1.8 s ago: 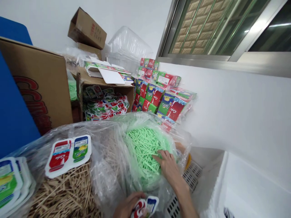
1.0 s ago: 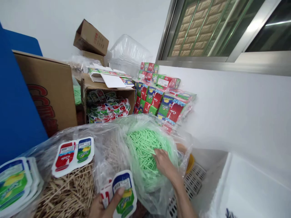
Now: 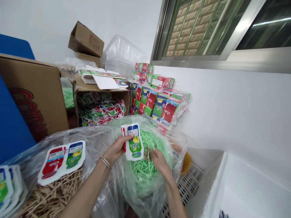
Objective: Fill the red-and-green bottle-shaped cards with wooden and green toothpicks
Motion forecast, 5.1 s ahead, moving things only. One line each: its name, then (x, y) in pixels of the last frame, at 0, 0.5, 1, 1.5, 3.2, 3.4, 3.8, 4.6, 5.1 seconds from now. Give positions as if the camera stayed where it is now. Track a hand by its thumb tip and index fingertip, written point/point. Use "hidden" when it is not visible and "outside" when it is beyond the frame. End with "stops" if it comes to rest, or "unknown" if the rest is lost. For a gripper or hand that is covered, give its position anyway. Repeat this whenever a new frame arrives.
red-and-green bottle-shaped card: (131, 142) (146, 143) (143, 145) (144, 150) hidden outside outside outside outside
bunch of green toothpicks: (149, 156) hidden hidden hidden outside outside outside (90, 214) outside
left hand: (136, 135)/(138, 135) (151, 140)/(150, 141) (149, 141)/(148, 143) (147, 143)/(146, 146) unknown
right hand: (148, 146)/(147, 151) (142, 153)/(140, 157) unknown

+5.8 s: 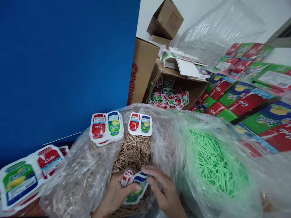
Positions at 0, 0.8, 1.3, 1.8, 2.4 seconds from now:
red-and-green bottle-shaped card: (134, 185) (130, 174) (128, 167) (107, 133) (108, 126)
left hand: (139, 184)/(137, 185) (125, 174)/(128, 165) (122, 164)/(122, 158) (100, 124)/(98, 120) (112, 116)/(114, 109)
right hand: (152, 177)/(146, 169) (148, 170)/(141, 169) (134, 169)/(131, 163) (116, 130)/(115, 130) (126, 124)/(126, 121)

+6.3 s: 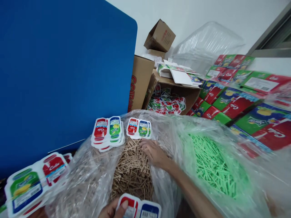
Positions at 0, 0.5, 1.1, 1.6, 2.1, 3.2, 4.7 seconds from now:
red-and-green bottle-shaped card: hidden (149, 211) (130, 196) (128, 193) (133, 195) (133, 213) (136, 203)
bunch of wooden toothpicks: hidden (143, 174) (154, 173) (152, 176) (153, 177) (144, 170) (143, 179)
right hand: (143, 149)/(139, 150) (146, 160)/(142, 160) (152, 171)/(145, 171) (152, 177)/(145, 173) (152, 178)/(146, 176) (147, 171)/(142, 173) (139, 182)/(132, 181)

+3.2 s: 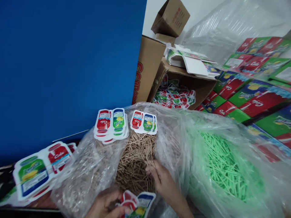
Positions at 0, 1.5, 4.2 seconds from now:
red-and-green bottle-shaped card: (137, 205) (140, 196) hidden
bunch of wooden toothpicks: (150, 165) (149, 176) hidden
left hand: (131, 206)/(128, 208) (134, 190)/(140, 187) unknown
right hand: (153, 167)/(147, 167) (144, 178)/(137, 177) (206, 133)/(207, 132)

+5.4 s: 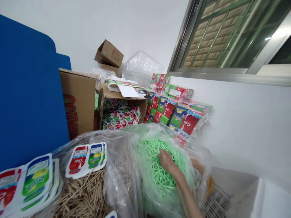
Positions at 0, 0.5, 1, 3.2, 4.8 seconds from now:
bunch of green toothpicks: hidden hidden (162, 157) (172, 160) outside
right hand: (159, 155)/(157, 154) (162, 159)/(161, 161) (160, 152)/(158, 152) (166, 162)/(166, 167) outside

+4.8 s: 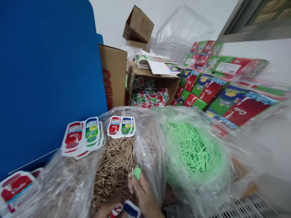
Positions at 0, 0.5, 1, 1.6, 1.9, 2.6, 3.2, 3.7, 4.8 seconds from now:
red-and-green bottle-shaped card: hidden (111, 200) (124, 198) (126, 201) (125, 200) (123, 197) (113, 203) (110, 200) (78, 138)
bunch of green toothpicks: (136, 173) (139, 186) (144, 179) (137, 178) (134, 177) (137, 187) hidden hidden hidden
right hand: (134, 177)/(128, 179) (136, 189)/(130, 188) (143, 173)/(140, 176) (134, 170)/(134, 172) (131, 170)/(128, 176) (132, 185)/(125, 180) (132, 197)/(123, 187) (118, 205)/(118, 182) (88, 130)/(89, 130)

